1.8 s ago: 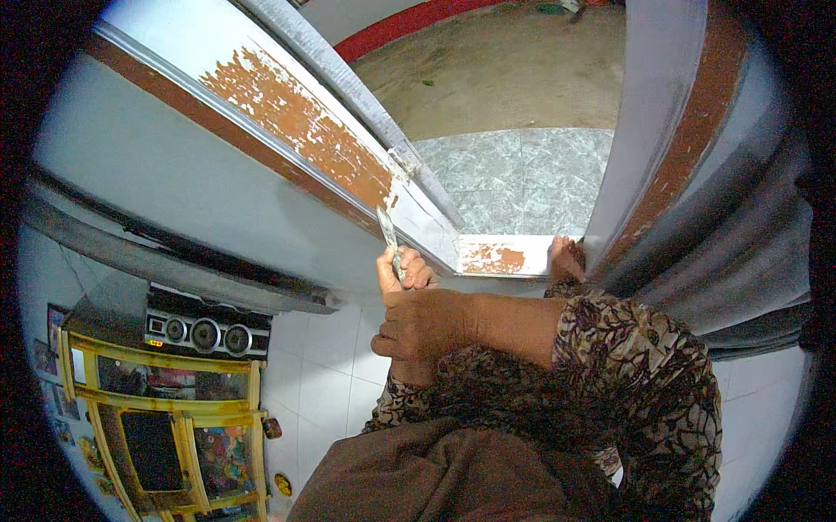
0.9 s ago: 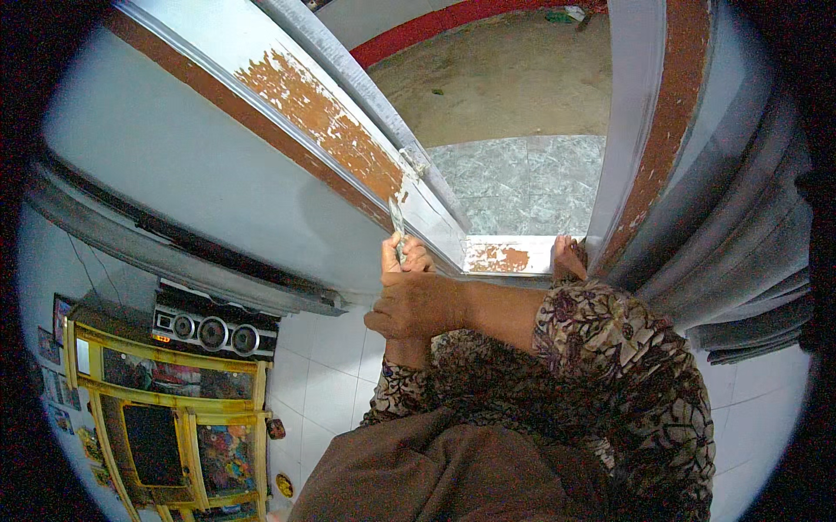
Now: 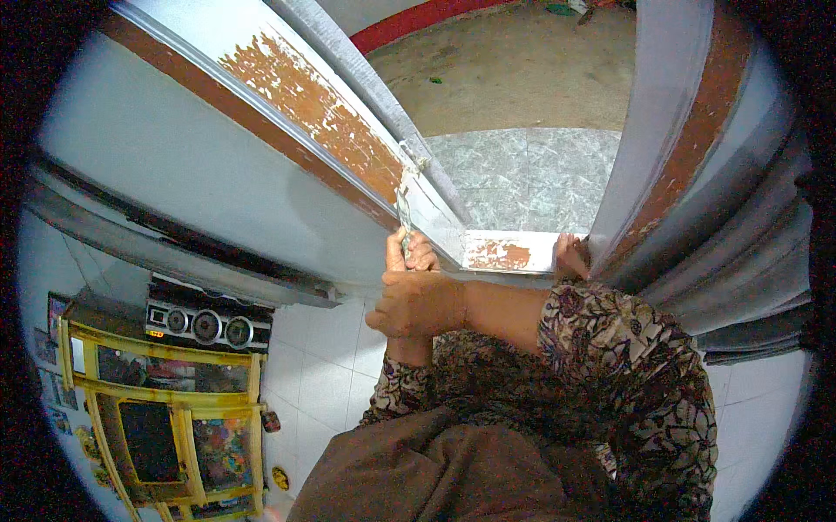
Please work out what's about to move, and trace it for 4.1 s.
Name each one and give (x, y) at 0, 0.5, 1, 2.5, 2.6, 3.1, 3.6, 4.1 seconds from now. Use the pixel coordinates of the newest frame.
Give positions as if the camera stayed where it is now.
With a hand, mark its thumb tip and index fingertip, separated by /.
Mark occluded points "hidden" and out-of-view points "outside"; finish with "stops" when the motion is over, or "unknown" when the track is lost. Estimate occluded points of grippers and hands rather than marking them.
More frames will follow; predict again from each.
metal paint scraper with grey-green handle: (406, 228) (410, 224) (410, 225) (389, 250) (388, 250) (396, 233) (409, 193) (399, 180)
left hand: (396, 227)/(407, 238) (403, 221)/(416, 231) (402, 223)/(413, 234) (370, 244)/(391, 246) (370, 244)/(391, 245) (395, 215)/(411, 213) (420, 172)/(427, 173) (400, 160)/(416, 153)
right hand: (387, 331)/(386, 324) (397, 321)/(397, 313) (408, 323)/(405, 315) (348, 372)/(351, 362) (347, 367)/(351, 359) (380, 247)/(377, 242) (407, 129)/(400, 145) (382, 99)/(374, 113)

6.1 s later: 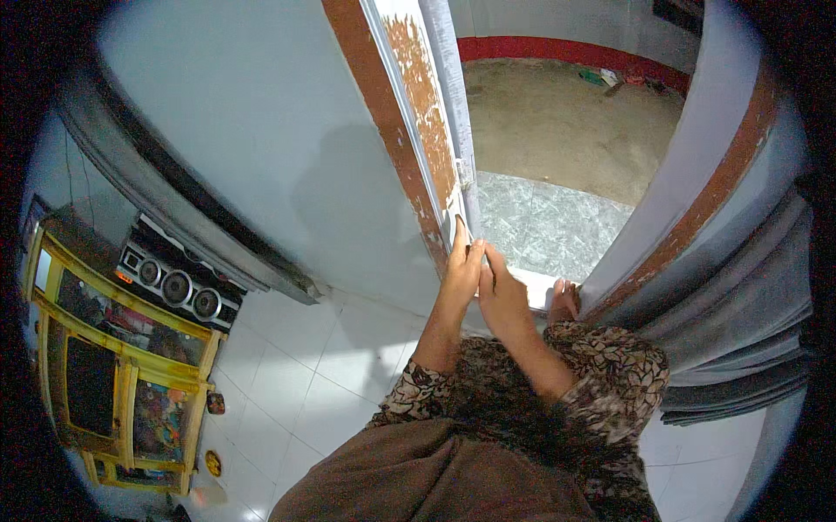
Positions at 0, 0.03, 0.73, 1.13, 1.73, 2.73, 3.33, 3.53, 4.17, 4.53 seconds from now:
metal paint scraper with grey-green handle: (465, 230) (465, 231) (454, 248) (453, 247) (456, 242) (451, 247) (456, 237) stops
left hand: (479, 239)/(462, 215) (476, 240)/(458, 216) (459, 247)/(451, 232) (458, 247)/(447, 230) (461, 243)/(447, 226) (456, 248)/(442, 228) (459, 238)/(447, 219) (457, 248)/(443, 228) stops
right hand: (481, 271)/(486, 249) (480, 273)/(484, 252) (463, 278)/(470, 251) (460, 283)/(465, 254) (465, 275)/(468, 247) (461, 281)/(464, 252) (464, 270)/(468, 241) (460, 280)/(463, 251) stops

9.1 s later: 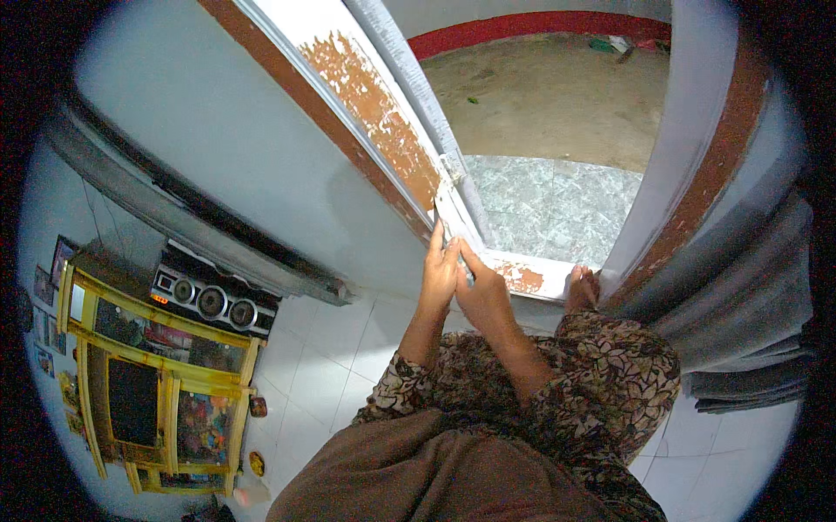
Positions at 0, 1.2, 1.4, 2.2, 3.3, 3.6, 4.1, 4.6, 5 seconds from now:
right hand: (458, 275)/(461, 249) (457, 268)/(460, 243) (461, 258)/(466, 233) (456, 270)/(460, 242) (452, 268)/(459, 241) (456, 268)/(462, 240) (461, 265)/(465, 240) (451, 266)/(457, 235) (451, 270)/(456, 242)

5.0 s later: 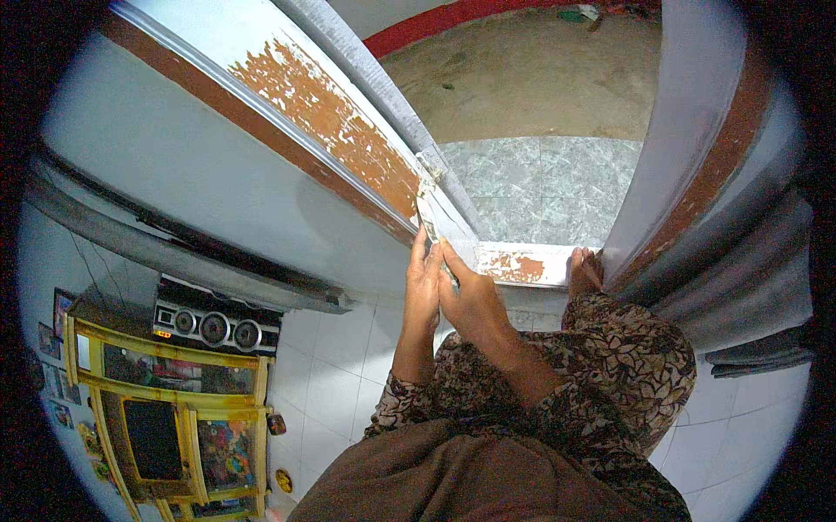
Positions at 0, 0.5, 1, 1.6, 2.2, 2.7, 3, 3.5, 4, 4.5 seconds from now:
metal paint scraper with grey-green handle: (434, 239) (435, 235) (438, 226) (441, 235) (452, 229) (456, 225) (456, 226) (461, 237) (447, 240) (446, 231)
left hand: (437, 242)/(429, 223) (438, 241)/(429, 224) (439, 233)/(430, 216) (431, 250)/(416, 230) outside outside outside (424, 330)/(454, 332) (433, 233)/(453, 230) (433, 228)/(465, 228)
right hand: (444, 277)/(445, 245) (445, 272)/(450, 237) (446, 266)/(451, 235) (448, 268)/(453, 237) (464, 247)/(465, 216) (465, 250)/(467, 220) (468, 247)/(466, 215) (468, 260)/(467, 230) (457, 260)/(457, 230) (460, 257)/(456, 234)

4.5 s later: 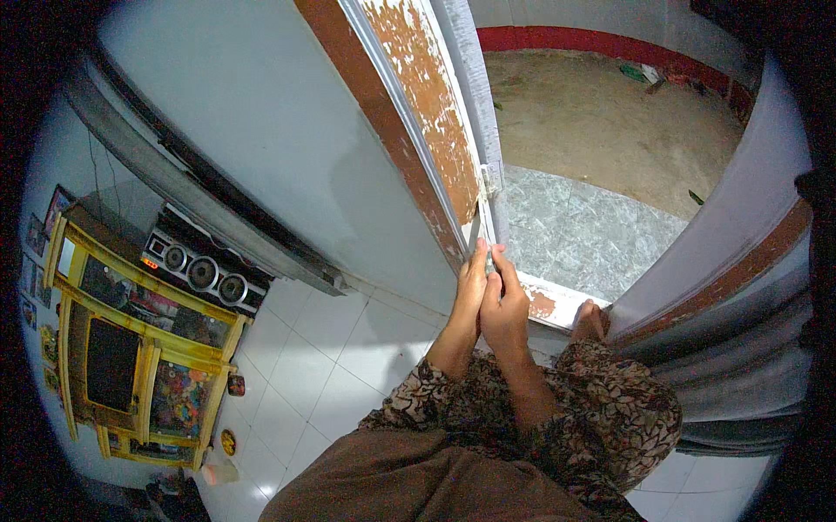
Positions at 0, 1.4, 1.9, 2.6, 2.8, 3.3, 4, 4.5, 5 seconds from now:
metal paint scraper with grey-green handle: (487, 248) (484, 246) (479, 251) (483, 245) (488, 244) (479, 248) (476, 245) (483, 239) (505, 232)
left hand: (476, 241)/(502, 250) (469, 236)/(493, 248) (462, 244)/(487, 254) (471, 235)/(496, 249) (474, 234)/(498, 247) (467, 235)/(494, 248) (462, 238)/(489, 247) (471, 232)/(493, 246) (483, 239)/(490, 232)
right hand: (497, 277)/(497, 253) (493, 275)/(492, 252) (489, 279)/(492, 254) (494, 272)/(493, 250) (494, 270)/(495, 247) (488, 274)/(493, 248) (485, 273)/(490, 246) (491, 267)/(495, 240) (515, 255)/(512, 234)

